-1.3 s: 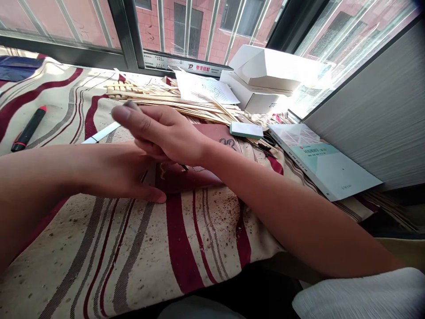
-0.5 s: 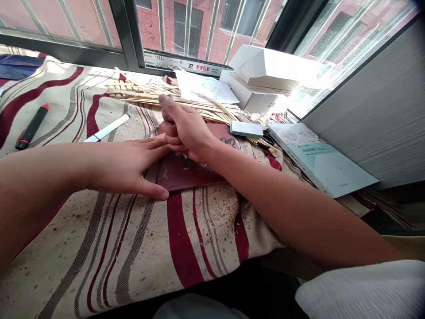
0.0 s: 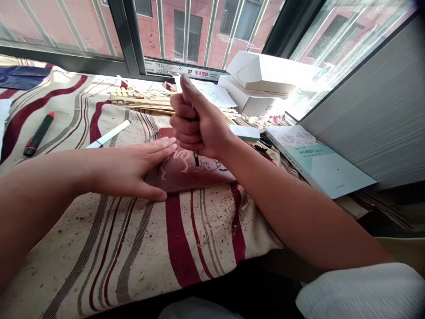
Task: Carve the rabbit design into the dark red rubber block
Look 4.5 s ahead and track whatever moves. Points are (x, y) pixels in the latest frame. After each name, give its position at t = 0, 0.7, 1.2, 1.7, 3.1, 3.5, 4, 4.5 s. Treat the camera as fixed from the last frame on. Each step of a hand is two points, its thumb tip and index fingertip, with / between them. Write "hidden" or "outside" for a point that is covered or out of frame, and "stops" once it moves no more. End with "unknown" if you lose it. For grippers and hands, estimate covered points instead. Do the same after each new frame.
slim metal carving knife: (190, 124) (160, 140) (155, 145) (159, 143) (182, 124) (170, 132) (162, 141) (166, 136)
left hand: (165, 192)/(173, 153) (166, 195)/(178, 170) (168, 194)/(180, 172) (169, 195)/(178, 173) (165, 189)/(172, 163) (167, 191)/(177, 161) (166, 191)/(176, 164) (170, 190)/(175, 159)
right hand: (164, 73)/(190, 119) (115, 90)/(157, 136) (108, 106)/(150, 142) (128, 106)/(157, 138) (158, 56)/(189, 117) (135, 74)/(169, 125) (106, 95)/(151, 138) (123, 95)/(160, 130)

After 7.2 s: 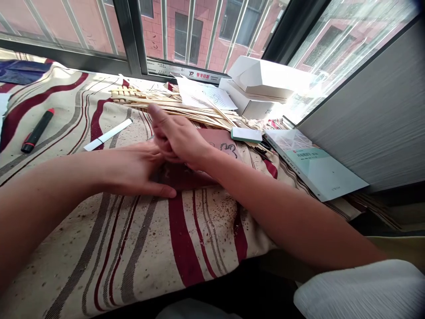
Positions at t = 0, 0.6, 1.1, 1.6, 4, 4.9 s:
slim metal carving knife: (172, 140) (182, 136) (195, 126) (180, 133) hidden (175, 138)
right hand: (141, 98)/(168, 134) (160, 94)/(178, 127) (185, 64)/(196, 118) (158, 76)/(178, 128) unknown

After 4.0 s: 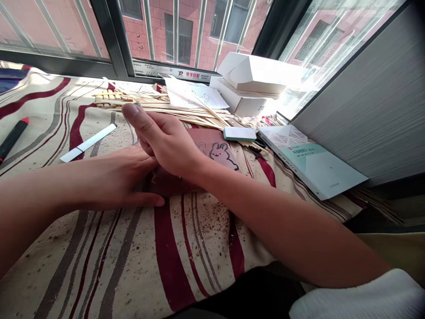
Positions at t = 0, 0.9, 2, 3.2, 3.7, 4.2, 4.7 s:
slim metal carving knife: hidden (158, 143) (165, 149) (162, 141) (166, 145) (168, 148) (170, 151)
left hand: (165, 198)/(168, 170) (166, 196)/(170, 166) (161, 195)/(168, 162) (165, 198)/(171, 167) (168, 196)/(168, 160) (169, 199)/(171, 156) (170, 198)/(171, 159)

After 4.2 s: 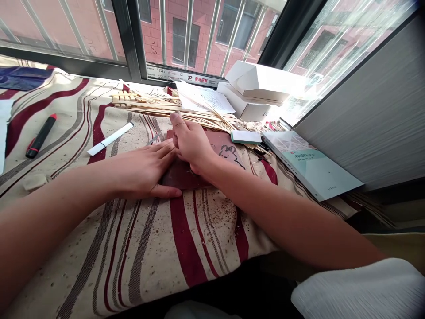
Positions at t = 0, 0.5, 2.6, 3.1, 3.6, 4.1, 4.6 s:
slim metal carving knife: (185, 147) (186, 149) (193, 141) (192, 140) (194, 137) (187, 140) (170, 152)
left hand: (182, 192)/(182, 155) (182, 192)/(182, 157) (184, 192)/(183, 152) (184, 193)/(180, 158) (183, 192)/(178, 163) (182, 190)/(179, 166) (181, 186)/(180, 175)

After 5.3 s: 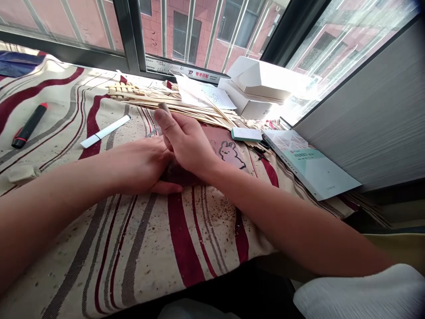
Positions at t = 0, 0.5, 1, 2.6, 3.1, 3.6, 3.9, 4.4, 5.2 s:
slim metal carving knife: (177, 139) (191, 137) (184, 148) (192, 139) (186, 136) (189, 138) (191, 140) (188, 135) (189, 139)
right hand: (154, 102)/(177, 136) (174, 100)/(188, 132) (171, 101)/(185, 134) (165, 99)/(180, 128) (171, 97)/(185, 128) unknown

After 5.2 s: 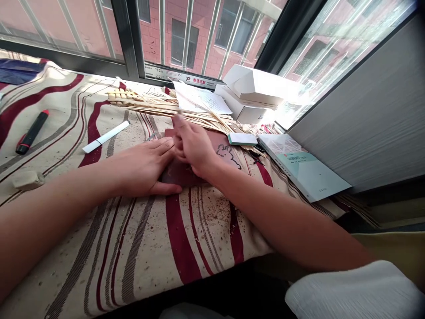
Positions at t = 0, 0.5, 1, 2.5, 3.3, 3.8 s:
slim metal carving knife: (185, 144) (186, 144) (194, 144) (167, 151) (188, 145) (189, 145)
left hand: (181, 188)/(178, 157) (181, 190)/(179, 160) (179, 190)/(179, 157) (178, 183)/(175, 175) unknown
right hand: (166, 105)/(176, 135) (168, 107)/(178, 135) (186, 107)/(188, 135) (137, 121)/(168, 152) (173, 107)/(182, 136) (176, 107)/(185, 135)

